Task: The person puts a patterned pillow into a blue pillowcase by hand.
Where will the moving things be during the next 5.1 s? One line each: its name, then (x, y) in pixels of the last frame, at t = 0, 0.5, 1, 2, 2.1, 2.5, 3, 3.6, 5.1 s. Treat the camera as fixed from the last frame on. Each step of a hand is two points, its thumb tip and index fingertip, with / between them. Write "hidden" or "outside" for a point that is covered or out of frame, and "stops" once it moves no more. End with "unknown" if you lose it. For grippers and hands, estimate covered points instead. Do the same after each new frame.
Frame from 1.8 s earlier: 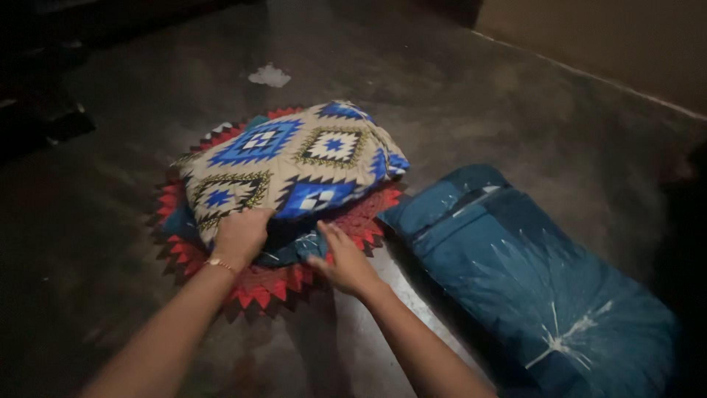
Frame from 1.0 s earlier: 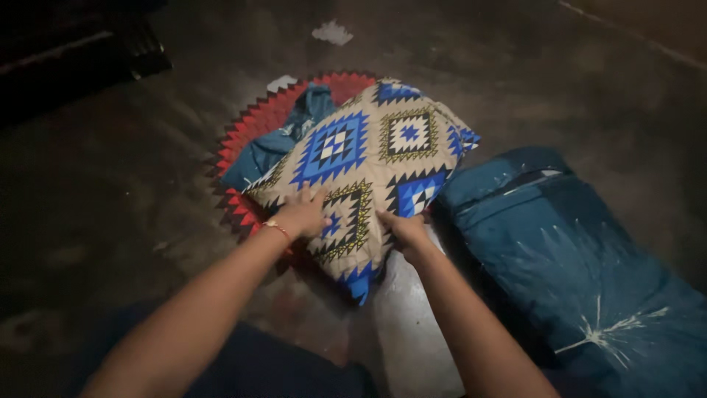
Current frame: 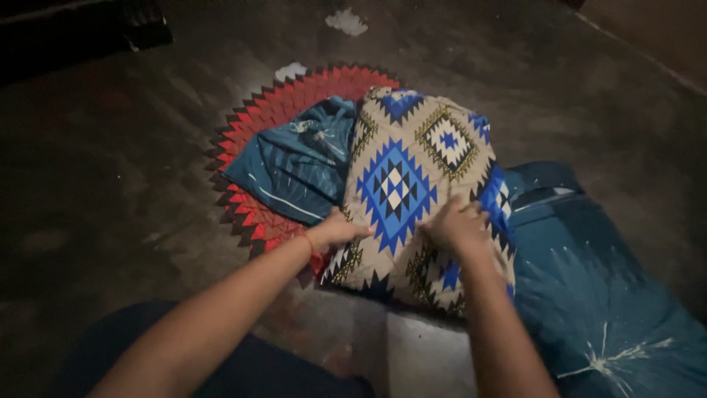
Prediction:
beige and blue patterned pillow: (422, 199) (428, 235) (435, 233) (451, 290) stops
blue pillowcase: (296, 160) (296, 160) (291, 170) (358, 209) (372, 211) (399, 215) (356, 244) (388, 242) (419, 246)
left hand: (371, 230)/(345, 212) (357, 285)/(343, 266) (316, 219)/(316, 218) (342, 196)/(363, 182) (320, 180)/(339, 168) (320, 182)/(341, 169) (418, 306)/(430, 276) (396, 277)/(408, 238) (399, 253)/(396, 194)
right hand: (415, 224)/(461, 193) (373, 250)/(395, 203) (380, 244)/(391, 204) (434, 228)/(428, 208) (443, 231)/(433, 203) (484, 216)/(489, 202) (439, 300)/(419, 264) (477, 240)/(468, 224) (482, 204)/(465, 215)

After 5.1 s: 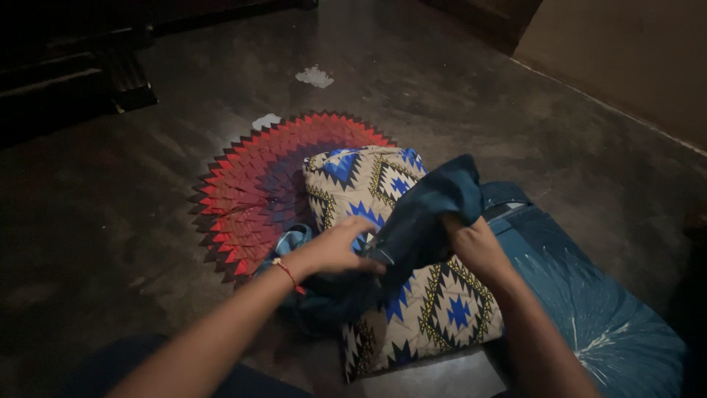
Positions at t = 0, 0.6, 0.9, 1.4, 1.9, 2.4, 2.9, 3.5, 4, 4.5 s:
blue pillowcase: (392, 243) (378, 255) (346, 276) (395, 249) (398, 246) (381, 276) (353, 197) (342, 224) (381, 218) (378, 242)
left hand: (382, 267)/(375, 213) (371, 236)/(364, 223) (392, 261)/(384, 248) (356, 231)/(349, 224) (372, 252)/(365, 240) (351, 301)/(351, 268) (340, 216)/(341, 219) (305, 188)/(309, 193) (288, 251)/(285, 251) (286, 268)/(287, 271)
right hand: (451, 215)/(438, 227) (446, 229)/(450, 225) (369, 292)/(372, 239) (474, 199)/(468, 196) (471, 201)/(463, 206) (430, 269)/(424, 246) (373, 153)/(388, 102) (349, 269)/(368, 266) (446, 216)/(453, 211) (424, 260)/(432, 233)

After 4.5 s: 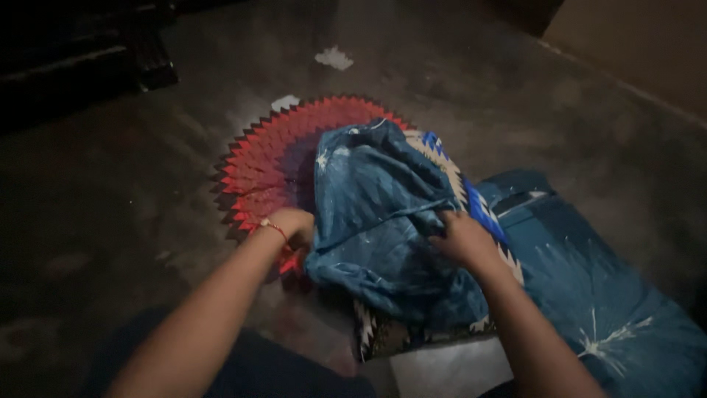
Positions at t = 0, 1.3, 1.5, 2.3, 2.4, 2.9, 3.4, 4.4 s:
beige and blue patterned pillow: (464, 210) (464, 210) (464, 210) (464, 210) (464, 210) (464, 210) (464, 210) (454, 249)
blue pillowcase: (387, 221) (378, 216) (370, 223) (374, 225) (373, 221) (361, 228) (360, 220) (365, 219)
left hand: (295, 245)/(296, 248) (312, 261)/(306, 247) (291, 285)/(270, 281) (332, 263)/(330, 236) (327, 257)/(322, 238) (281, 250)/(279, 247) (282, 269)/(274, 264) (311, 221)/(293, 221)
right hand: (432, 240)/(441, 214) (432, 210)/(430, 217) (456, 212)/(457, 218) (431, 239)/(439, 216) (433, 244)/(435, 225) (426, 264)/(420, 263) (436, 257)/(434, 252) (446, 225)/(483, 220)

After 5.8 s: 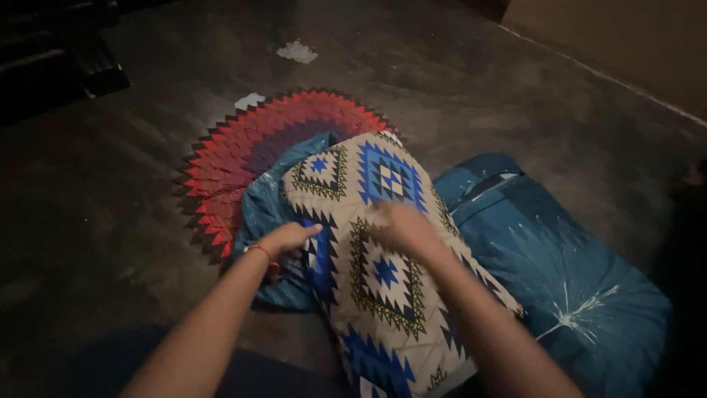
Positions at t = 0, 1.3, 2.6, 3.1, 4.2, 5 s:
beige and blue patterned pillow: (392, 260) (384, 247) (362, 242) (366, 248) (437, 243) (417, 237)
blue pillowcase: (271, 216) (271, 216) (271, 216) (271, 216) (267, 220) (257, 196)
left hand: (320, 228)/(301, 250) (342, 235)/(305, 234) (319, 207)/(302, 225) (345, 207)/(329, 221) (301, 287)/(312, 236) (267, 193)/(285, 200)
right hand: (374, 234)/(377, 216) (348, 264)/(364, 203) (318, 270)/(339, 210) (336, 254)/(372, 223) (416, 252)/(419, 237) (406, 256)/(417, 237)

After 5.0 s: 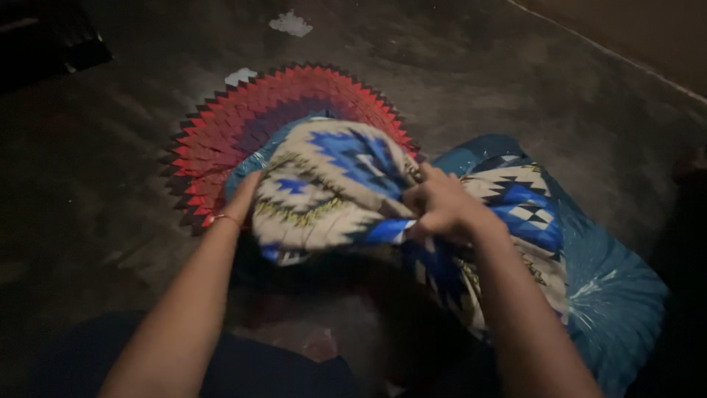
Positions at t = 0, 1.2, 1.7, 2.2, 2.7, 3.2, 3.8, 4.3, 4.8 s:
beige and blue patterned pillow: (425, 216) (373, 230) (448, 189) (502, 242) (497, 242) (478, 258) (457, 253) (464, 239) (459, 235)
blue pillowcase: (256, 171) (304, 124) (263, 186) (277, 195) (258, 180) (271, 189) (273, 163) (297, 168) (298, 162)
left hand: (266, 169)/(285, 176) (256, 135)/(256, 129) (235, 114)/(236, 109) (297, 192)/(285, 147) (319, 196)/(332, 183) (296, 156)/(284, 156) (332, 177)/(330, 148) (284, 173)/(280, 167) (306, 191)/(290, 180)
right hand: (412, 235)/(424, 215) (411, 250)/(416, 228) (450, 222)/(459, 197) (446, 250)/(445, 207) (367, 259)/(376, 192) (373, 244)/(369, 239) (360, 217)/(361, 211) (365, 206)/(364, 200) (316, 256)/(319, 213)

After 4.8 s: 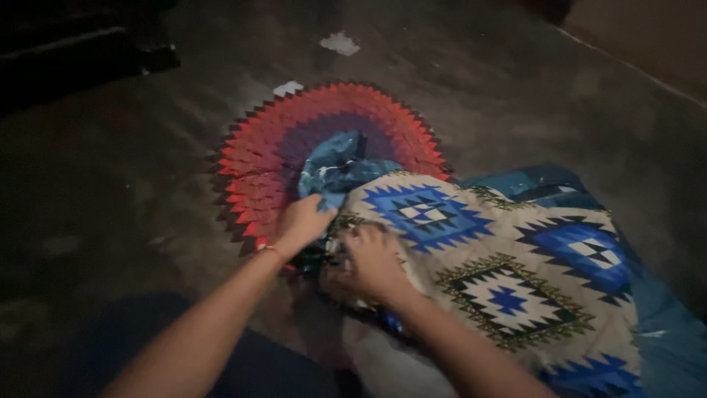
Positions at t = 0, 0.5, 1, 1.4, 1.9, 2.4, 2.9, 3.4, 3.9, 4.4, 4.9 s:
beige and blue patterned pillow: (486, 271) (494, 267) (493, 266) (500, 270) (489, 274) (480, 273) (494, 285) (465, 284) (485, 300) (502, 284) (512, 294)
blue pillowcase: (331, 182) (333, 172) (339, 189) (341, 189) (335, 205) (331, 201) (336, 182) (322, 196) (319, 200) (367, 152) (358, 177)
left hand: (335, 210)/(321, 199) (337, 203)/(329, 199) (371, 234)/(363, 223) (384, 233)/(360, 214) (373, 251)/(348, 254) (362, 252)/(346, 232) (336, 192)/(330, 164) (351, 205)/(363, 187) (371, 200)/(387, 184) (383, 192)/(360, 164) (397, 231)/(381, 222)
right hand: (339, 276)/(345, 234) (375, 241)/(368, 206) (355, 245)/(360, 226) (371, 228)/(379, 209) (371, 265)/(372, 250) (400, 218)/(408, 218) (350, 313)/(371, 301) (397, 217)/(419, 189) (377, 238)/(378, 230) (431, 192)/(432, 154) (424, 189)/(432, 174)

